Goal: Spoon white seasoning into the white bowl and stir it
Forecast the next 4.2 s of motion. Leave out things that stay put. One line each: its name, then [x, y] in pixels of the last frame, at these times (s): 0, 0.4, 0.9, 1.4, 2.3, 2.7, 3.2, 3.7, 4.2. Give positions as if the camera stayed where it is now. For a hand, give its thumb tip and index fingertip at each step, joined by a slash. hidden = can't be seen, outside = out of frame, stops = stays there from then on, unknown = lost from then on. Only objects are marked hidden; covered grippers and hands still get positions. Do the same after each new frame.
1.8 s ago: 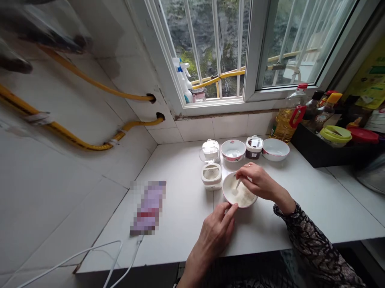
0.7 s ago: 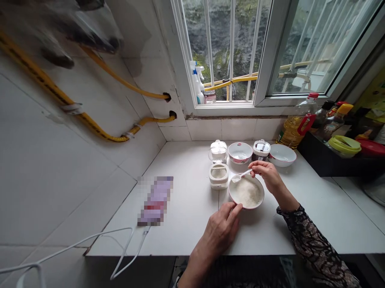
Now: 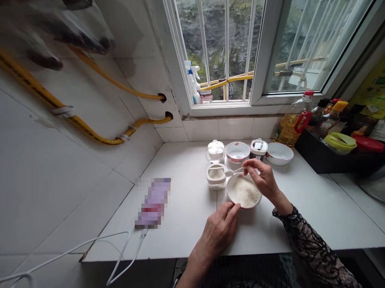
small white plastic spoon: [235, 171] [239, 191] [243, 185] [237, 171] [239, 183] [241, 186] [242, 182] [236, 174] [223, 172]
right hand: [246, 166]/[242, 168] [242, 182]/[239, 189] [248, 174]/[246, 176] [248, 165]/[245, 166] [245, 174]/[240, 179] [245, 178]/[242, 183] [249, 171]/[246, 173] [245, 166]/[242, 168] [235, 173]/[227, 176]

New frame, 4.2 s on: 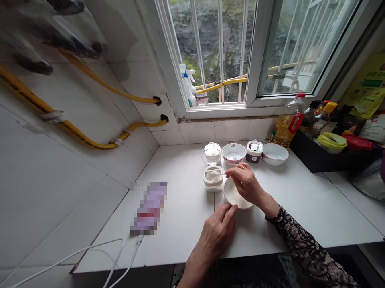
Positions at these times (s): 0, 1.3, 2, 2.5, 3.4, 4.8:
small white plastic spoon: [220, 174] [240, 184] [219, 175] [237, 182] [240, 185] [238, 187]
right hand: [232, 174]/[224, 178] [248, 172]/[244, 175] [229, 173]/[224, 176] [244, 172]/[240, 177] [244, 174]/[242, 178] [241, 179]/[238, 184]

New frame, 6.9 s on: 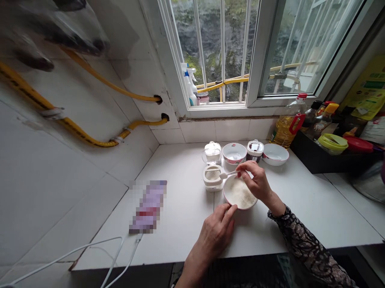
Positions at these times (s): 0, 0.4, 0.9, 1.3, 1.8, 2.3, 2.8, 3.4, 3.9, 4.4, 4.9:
small white plastic spoon: [229, 174] [236, 194] [241, 185] [239, 179] [223, 168] [241, 186] [245, 190] [237, 175] [216, 178] [240, 185] [244, 187]
right hand: [242, 170]/[237, 173] [239, 185]/[237, 192] [246, 174]/[244, 177] [248, 170]/[244, 172] [233, 169]/[230, 169] [247, 175]/[244, 182] [247, 178]/[245, 183] [246, 168]/[244, 169] [227, 177]/[221, 181] [245, 175]/[243, 180] [247, 176]/[245, 179]

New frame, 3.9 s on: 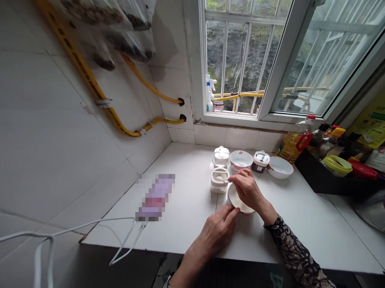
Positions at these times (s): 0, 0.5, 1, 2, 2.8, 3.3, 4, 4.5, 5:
small white plastic spoon: [224, 180] [244, 190] [247, 193] [225, 181] [243, 198] [247, 189] [240, 176] [228, 175] [240, 196]
right hand: [234, 180]/[228, 183] [251, 182]/[248, 186] [252, 183]/[249, 186] [234, 179]/[229, 183] [245, 188]/[243, 195] [253, 180]/[250, 182] [249, 172]/[247, 172] [239, 176]/[233, 178] [243, 187]/[240, 194]

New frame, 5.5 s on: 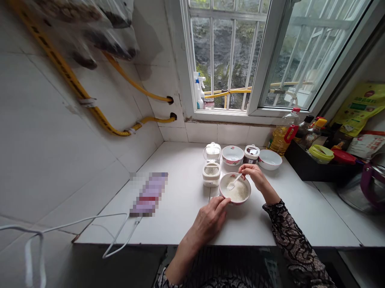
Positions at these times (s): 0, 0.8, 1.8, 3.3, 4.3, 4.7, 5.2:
small white plastic spoon: [236, 180] [230, 168] [232, 189] [213, 174] [238, 183] [240, 178] [220, 164]
right hand: [241, 171]/[239, 173] [238, 165]/[236, 165] [235, 178]/[233, 186] [223, 175]/[215, 178] [243, 173]/[240, 176] [246, 170]/[243, 172] [231, 164]/[227, 164]

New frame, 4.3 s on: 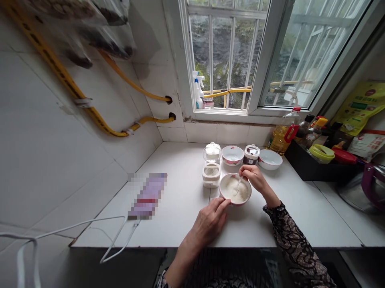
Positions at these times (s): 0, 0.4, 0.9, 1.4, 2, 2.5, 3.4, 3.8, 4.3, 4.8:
small white plastic spoon: [239, 184] [240, 178] [220, 165] [230, 170] [234, 187] [238, 178] [215, 172] [234, 182] [234, 185] [236, 188]
right hand: [244, 174]/[240, 177] [246, 170]/[243, 172] [231, 165]/[227, 165] [241, 165]/[237, 167] [238, 178]/[235, 183] [245, 170]/[242, 172] [226, 172]/[218, 174] [240, 174]/[236, 178] [239, 176]/[236, 179] [239, 180]/[237, 185]

